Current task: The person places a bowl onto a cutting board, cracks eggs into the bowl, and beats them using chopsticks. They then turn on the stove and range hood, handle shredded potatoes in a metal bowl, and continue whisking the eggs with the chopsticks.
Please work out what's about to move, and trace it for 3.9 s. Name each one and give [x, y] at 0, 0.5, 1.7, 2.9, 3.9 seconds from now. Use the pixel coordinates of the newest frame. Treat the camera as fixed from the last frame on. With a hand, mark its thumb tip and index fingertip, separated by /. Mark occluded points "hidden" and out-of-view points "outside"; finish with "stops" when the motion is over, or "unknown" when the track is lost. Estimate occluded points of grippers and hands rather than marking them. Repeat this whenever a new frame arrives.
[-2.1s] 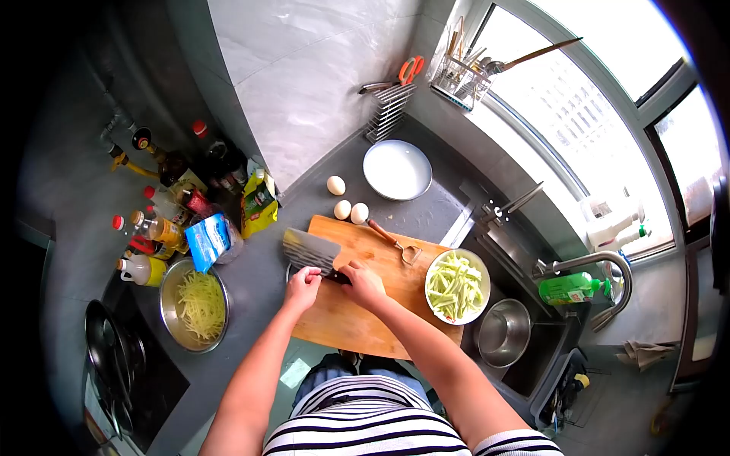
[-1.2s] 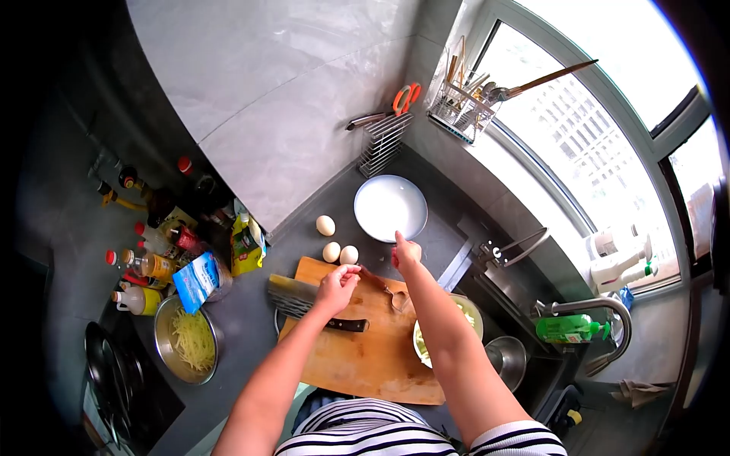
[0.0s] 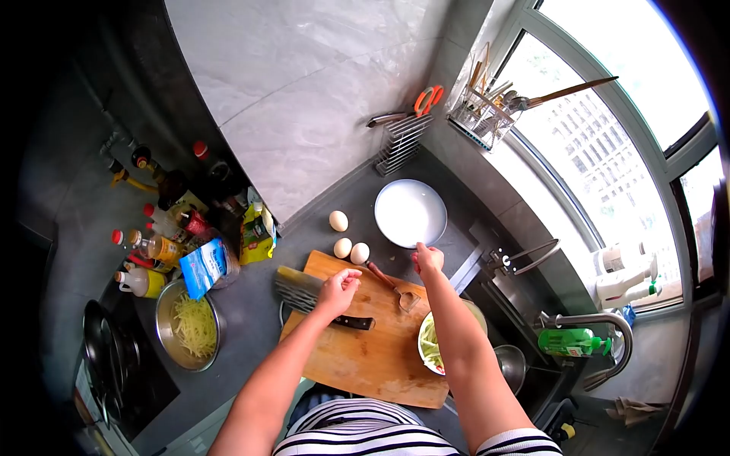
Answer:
white dish with blue rim: [411, 213] [416, 215] [428, 230] stops
white bowl with red mark: hidden hidden [339, 248] [485, 354] [322, 342]
left hand: [355, 281]/[358, 275] [381, 250]/[377, 241] [319, 278]/[308, 261] [466, 370]/[463, 354] [283, 356]/[278, 342]
right hand: [416, 243]/[420, 249] [432, 241]/[428, 242] [429, 258]/[426, 259] [494, 388]/[501, 373] [355, 347]/[362, 338]

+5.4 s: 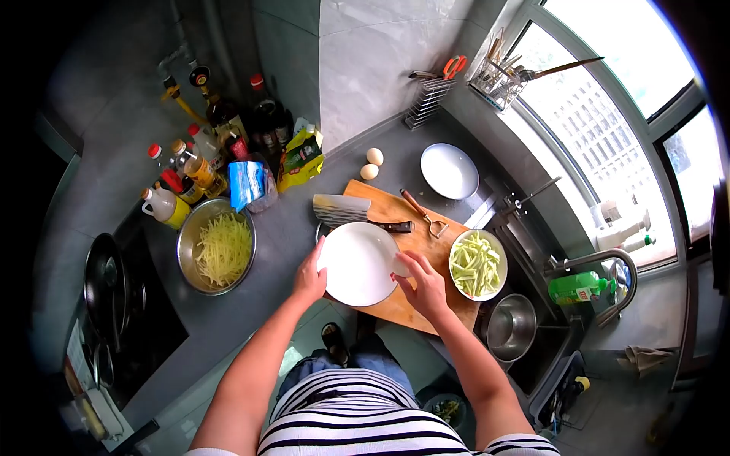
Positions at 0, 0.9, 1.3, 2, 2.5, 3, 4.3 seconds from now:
egg: [400, 269] [363, 261] [360, 257] [341, 251] [350, 217] [336, 214] [332, 256]
egg: [368, 172] [368, 172] [368, 172] [368, 172] [368, 172] [368, 176] [370, 244]
left hand: [324, 269]/[321, 237] [359, 272]/[361, 250] [351, 267]/[358, 246] [337, 252]/[339, 238] [347, 214]/[352, 211] [334, 194]/[341, 199] [337, 233]/[345, 235]
right hand: [398, 278]/[399, 258] [366, 273]/[369, 254] [379, 271]/[374, 252] [365, 265]/[369, 244] [356, 218]/[350, 202] [376, 176]/[368, 165] [376, 242]/[369, 236]

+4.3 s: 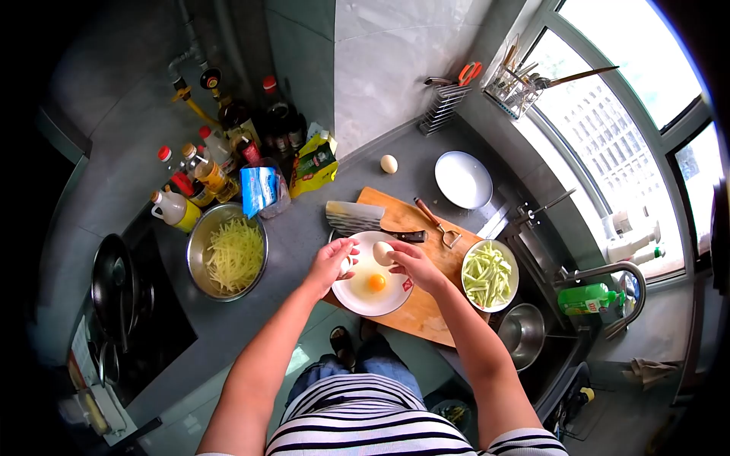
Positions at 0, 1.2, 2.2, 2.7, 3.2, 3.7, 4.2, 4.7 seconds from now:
egg: [344, 266] hidden [341, 262] [347, 247] [353, 233] [349, 256] [333, 287] [341, 283]
egg: [383, 253] [384, 260] [359, 236] [362, 241] [349, 212] [349, 236] [333, 263] [350, 255]
egg: [389, 164] [389, 164] [389, 164] [389, 164] [387, 162] [401, 237] [404, 270] [383, 267]
left hand: [351, 243]/[358, 245] [381, 269]/[381, 250] [353, 244]/[358, 233] [367, 231]/[374, 236] [356, 204]/[360, 205] [348, 228]/[357, 228] [338, 269]/[342, 254] [352, 267]/[360, 249]
right hand: [390, 253]/[382, 246] [391, 267]/[388, 255] [406, 257]/[400, 233] [371, 247]/[370, 221] [387, 180]/[385, 156] [404, 244]/[406, 223] [409, 271]/[404, 262] [394, 262]/[380, 258]

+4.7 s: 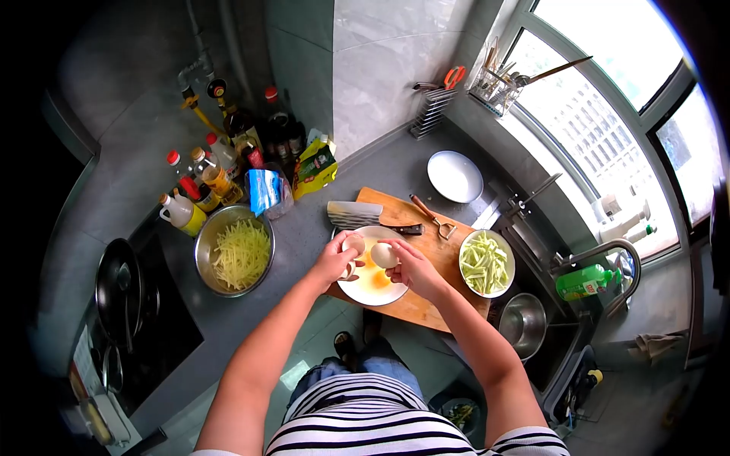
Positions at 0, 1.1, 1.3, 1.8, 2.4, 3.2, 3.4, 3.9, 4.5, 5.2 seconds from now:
egg: [346, 270] hidden hidden hidden [349, 263] [494, 412] [500, 442] hidden hidden hidden
egg: [384, 254] [373, 246] [372, 245] [370, 243] [353, 237] [517, 417] [518, 448] hidden hidden hidden
left hand: [356, 254]/[362, 238] [377, 260]/[374, 237] [376, 258]/[374, 235] [371, 255]/[370, 234] [361, 243]/[357, 227] [511, 406]/[512, 404] [518, 436]/[514, 431] [522, 440]/[519, 431] [464, 316]/[467, 305] [410, 219]/[411, 203]
right hand: [395, 246]/[381, 244] [380, 260]/[377, 241] [380, 259]/[375, 239] [385, 262]/[377, 240] [402, 270]/[400, 255] [510, 414]/[509, 404] [518, 447]/[515, 439] [523, 446]/[523, 442] [471, 331]/[476, 313] [425, 223]/[424, 212]

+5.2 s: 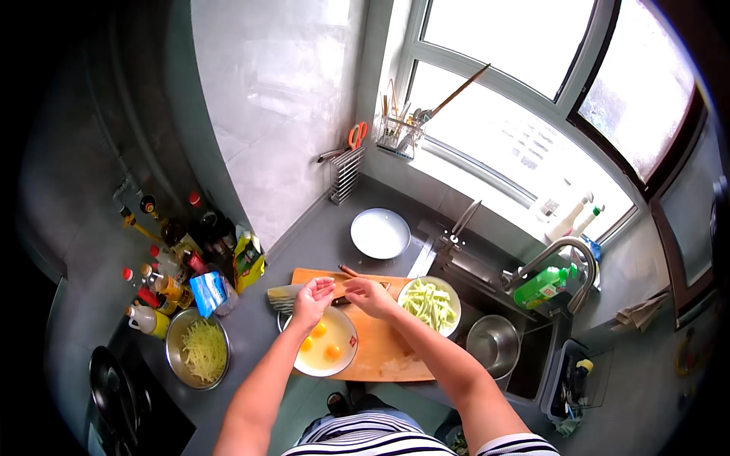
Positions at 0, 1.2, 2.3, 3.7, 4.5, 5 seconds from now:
white bowl with red mark: [322, 341] [322, 341] [322, 341] [319, 339] [336, 337] [361, 340]
pair of wooden chopsticks: hidden hidden [393, 85] [361, 338] [386, 342] [429, 334]
left hand: [333, 296]/[330, 281] [373, 164]/[373, 156] [371, 132]/[371, 126] [296, 357]/[293, 352] [299, 344]/[301, 331] [321, 341]/[327, 334]
right hand: [348, 296]/[346, 285] [390, 152]/[393, 147] [385, 91]/[388, 92] [364, 333]/[360, 334] [403, 334]/[392, 330] [433, 335]/[420, 334]

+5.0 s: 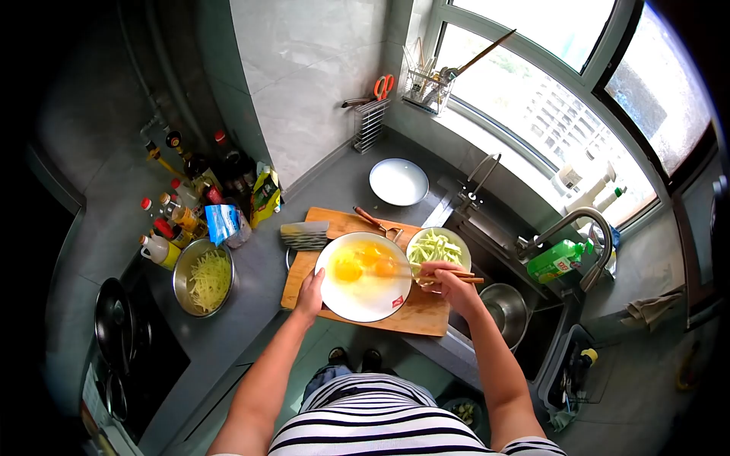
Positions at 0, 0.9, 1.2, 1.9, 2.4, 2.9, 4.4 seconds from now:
white bowl with red mark: [364, 277] [376, 287] [377, 286] [378, 283] [379, 283] [382, 281] [377, 285]
pair of wooden chopsticks: [431, 274] [445, 276] [440, 276] [449, 279] [461, 270] [452, 278] [460, 276]
left hand: [322, 270]/[331, 266] [338, 276]/[348, 272] unknown
right hand: [435, 275]/[422, 272] [460, 268]/[453, 267] [456, 272]/[445, 272] [468, 266]/[459, 266] [470, 267]/[460, 266] [460, 271]/[449, 270] [461, 271]/[451, 270]

